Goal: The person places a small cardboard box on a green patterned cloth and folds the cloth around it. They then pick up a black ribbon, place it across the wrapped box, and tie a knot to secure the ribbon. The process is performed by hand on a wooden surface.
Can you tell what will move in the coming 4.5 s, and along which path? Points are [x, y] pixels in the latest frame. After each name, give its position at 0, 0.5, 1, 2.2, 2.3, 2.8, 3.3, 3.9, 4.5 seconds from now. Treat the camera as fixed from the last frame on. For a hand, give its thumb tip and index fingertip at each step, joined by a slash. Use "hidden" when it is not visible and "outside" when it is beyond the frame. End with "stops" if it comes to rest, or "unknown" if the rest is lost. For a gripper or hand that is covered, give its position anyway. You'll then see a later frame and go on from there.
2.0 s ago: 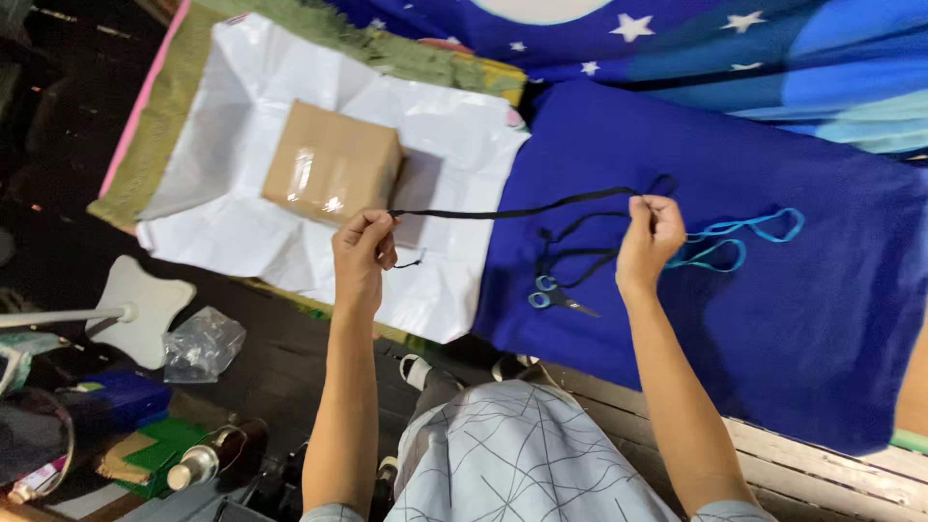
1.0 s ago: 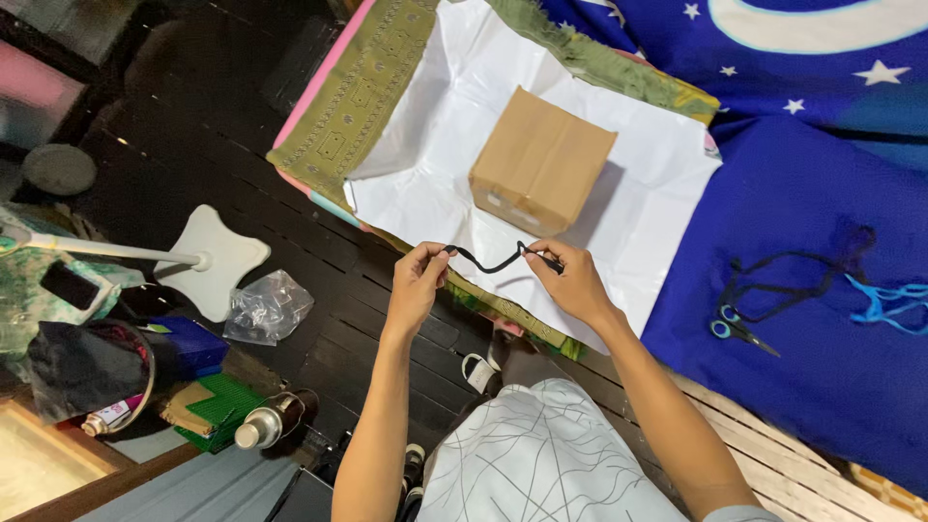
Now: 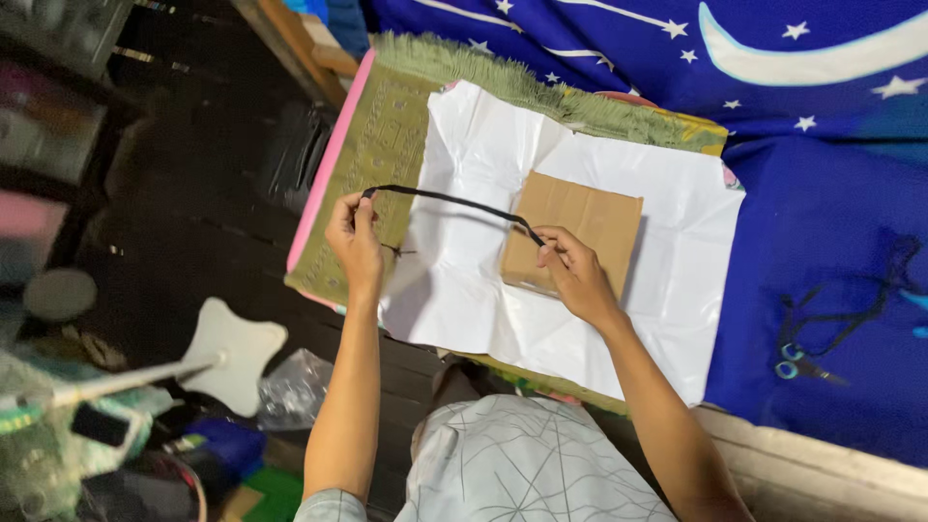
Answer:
black ribbon: [399, 190] [456, 190] [470, 198] [426, 170] [429, 168] [491, 234] [488, 236] [457, 232] [480, 228]
small cardboard box: [573, 236] [573, 236] [573, 236] [579, 230] [576, 227] [589, 239] [599, 241] [600, 240] [611, 243]
green patterned wrapping sheet with white back: [563, 244] [563, 244] [601, 244] [580, 249] [579, 245] [604, 255] [604, 257] [604, 255] [611, 257]
left hand: [367, 201]/[375, 199] [458, 211]/[459, 157] [458, 186]/[471, 180] [466, 199]/[458, 174] [472, 195]/[468, 173] [573, 251]/[578, 229] [567, 240]/[576, 209] [517, 199]/[509, 199] [581, 225]/[552, 208]
right hand: [542, 250]/[533, 237] [510, 243]/[504, 232] [544, 242]/[542, 245] [591, 258]/[609, 237] [595, 261]/[622, 234] [603, 259]/[640, 230] [578, 260]/[643, 221] [574, 265]/[644, 221] [624, 259]/[675, 237]

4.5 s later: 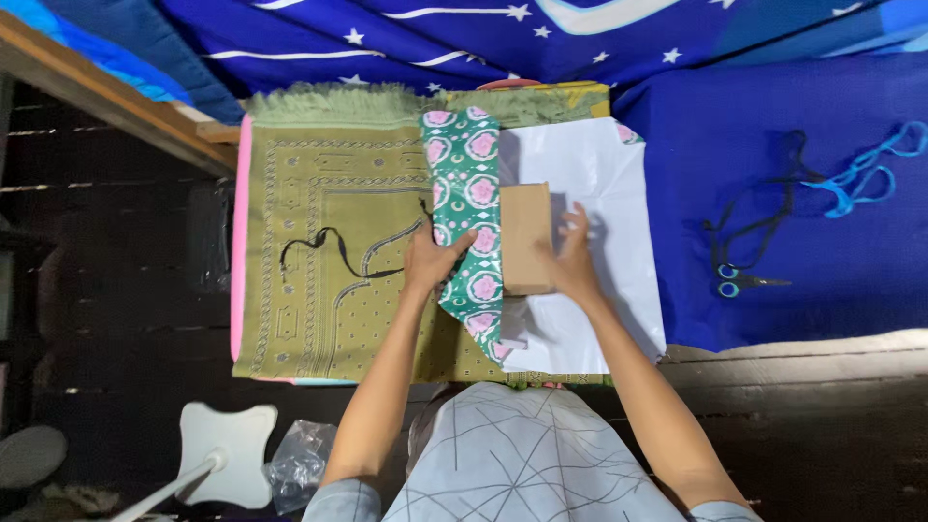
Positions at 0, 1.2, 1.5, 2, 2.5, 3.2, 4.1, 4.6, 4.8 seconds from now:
black ribbon: [380, 274] [380, 274] [380, 274] [380, 274] [380, 274] [380, 274] [402, 271] [423, 252] [433, 244]
green patterned wrapping sheet with white back: [529, 241] [505, 239] [499, 233] [498, 238] [498, 238] [500, 237] [555, 238] [634, 237] [657, 236]
left hand: [477, 233]/[449, 223] [477, 235]/[449, 233] [478, 234]/[446, 230] [482, 237]/[447, 231] [481, 240]/[447, 230] [494, 245]/[444, 224] [545, 246]/[496, 227] [623, 244]/[574, 208] [650, 244]/[592, 208]
right hand: [537, 243]/[576, 204] [526, 234]/[528, 230] [511, 237]/[513, 234] [512, 243]/[533, 196] [513, 234]/[554, 189] [510, 241]/[539, 207] [561, 247]/[591, 223] [644, 246]/[677, 223] [671, 247]/[707, 222]

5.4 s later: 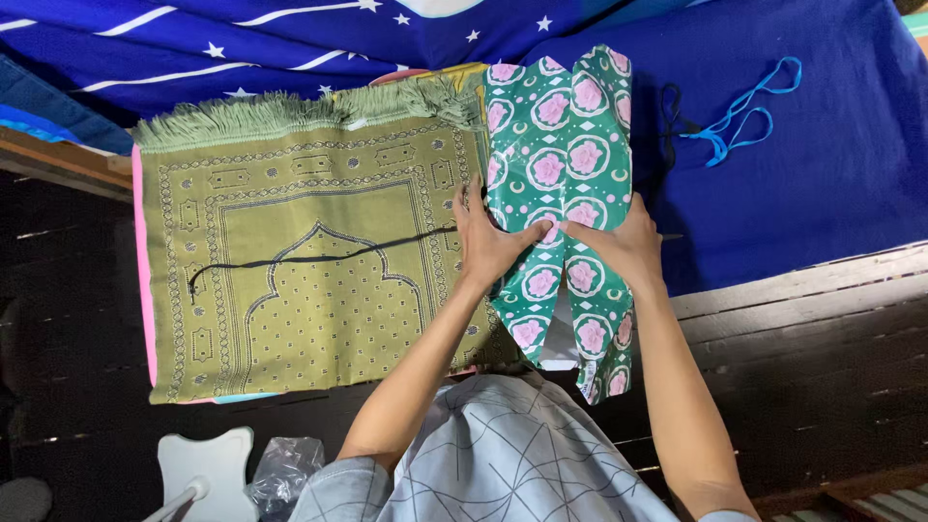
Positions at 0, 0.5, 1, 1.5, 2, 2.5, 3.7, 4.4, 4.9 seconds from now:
black ribbon: [362, 251] [362, 251] [362, 251] [362, 251] [362, 251] [362, 251] [360, 236] [414, 225] [415, 222]
green patterned wrapping sheet with white back: [560, 218] [560, 220] [518, 224] [414, 244] [408, 248] stops
left hand: [549, 228]/[472, 176] [549, 231]/[467, 169] [506, 237]/[442, 189] [405, 256]/[344, 222] [396, 256]/[344, 217] [398, 258]/[343, 218] [322, 249]/[320, 245] [372, 242]/[381, 233] [406, 240]/[380, 223]
right hand: [565, 229]/[606, 199] [564, 233]/[605, 199] [526, 238]/[568, 206] [423, 254]/[458, 219] [416, 255]/[457, 220] [417, 257]/[482, 206] [411, 258]/[476, 208] [412, 259]/[459, 223] [412, 261]/[467, 212]

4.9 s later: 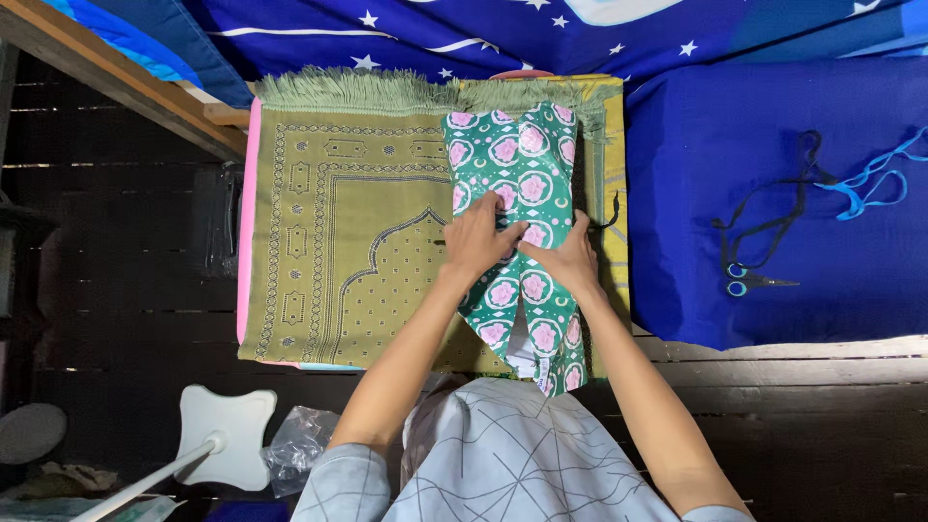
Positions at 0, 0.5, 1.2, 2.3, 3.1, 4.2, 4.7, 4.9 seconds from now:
black ribbon: [502, 212] [503, 223] [501, 222] [536, 220] [505, 213] [509, 215] [510, 214] [515, 221]
left hand: [524, 226]/[498, 205] [525, 229]/[499, 205] [523, 227]/[497, 204] [523, 227]/[497, 205] [476, 231]/[489, 226] [498, 242]/[505, 230] [503, 238]/[512, 232] [505, 237]/[514, 231]
right hand: [520, 248]/[578, 210] [586, 228]/[589, 208] [592, 224]/[586, 232] [552, 219]/[539, 217] [524, 217]/[522, 205] [518, 218]/[524, 203] [519, 221]/[525, 196] [518, 223]/[524, 195]

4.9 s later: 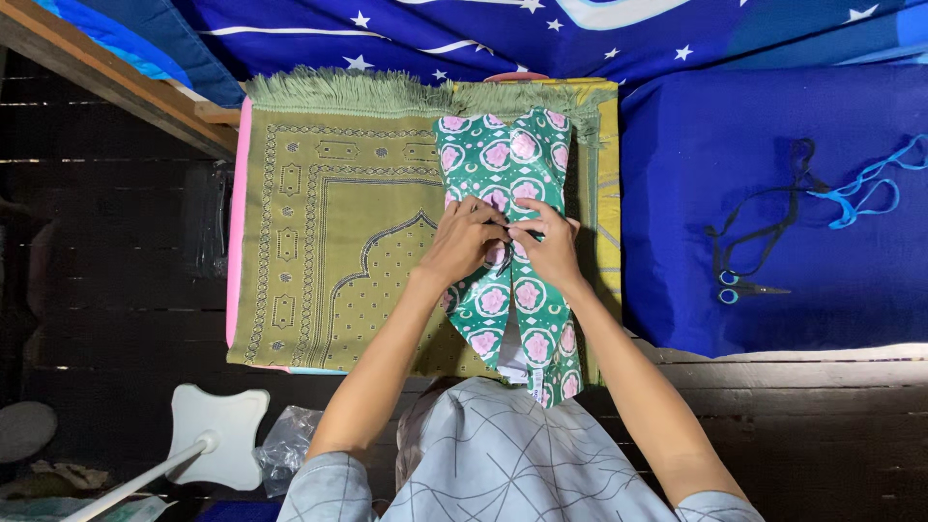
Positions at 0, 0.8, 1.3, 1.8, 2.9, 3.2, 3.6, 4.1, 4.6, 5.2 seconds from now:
left hand: [498, 246]/[506, 240] [500, 232]/[498, 229] [496, 243]/[497, 237] [496, 236]/[499, 234] [469, 229]/[480, 215] [463, 226]/[472, 212] [480, 213]/[482, 206] [494, 226]/[494, 217] [493, 237]/[505, 224] [512, 235]/[507, 213]
right hand: [510, 232]/[517, 204] [512, 244]/[517, 216] [519, 236]/[517, 218] [510, 245]/[516, 240] [535, 236]/[540, 237] stops

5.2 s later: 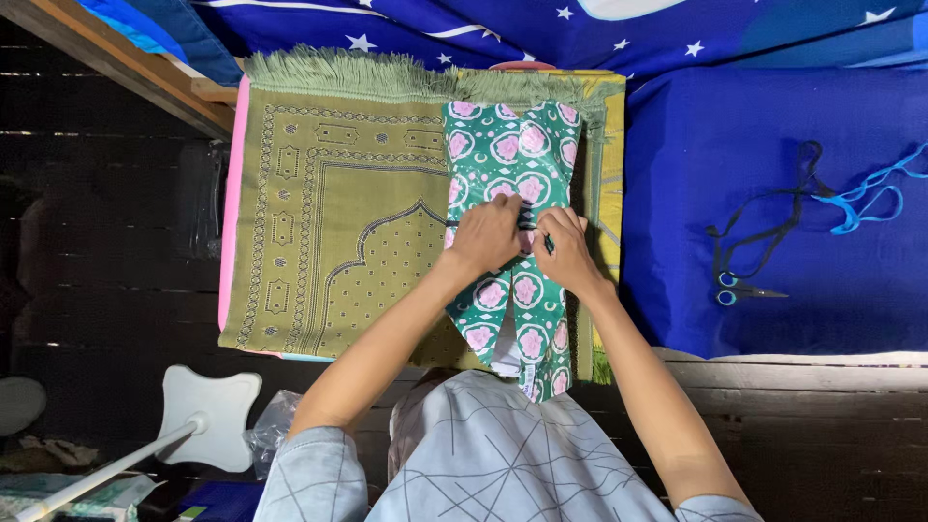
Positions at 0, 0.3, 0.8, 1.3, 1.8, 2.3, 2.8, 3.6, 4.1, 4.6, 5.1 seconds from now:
left hand: [517, 229]/[512, 207] [510, 220]/[503, 206] [498, 230]/[505, 215] [503, 245]/[519, 234] stops
right hand: [540, 235]/[542, 232] [538, 234]/[545, 235] [542, 235]/[543, 234] [539, 230]/[541, 229] [540, 227]/[537, 206] [541, 234]/[535, 224] [540, 237]/[536, 229] [550, 235]/[540, 228] [550, 239]/[540, 229] [547, 236]/[545, 232] [544, 228]/[538, 219]

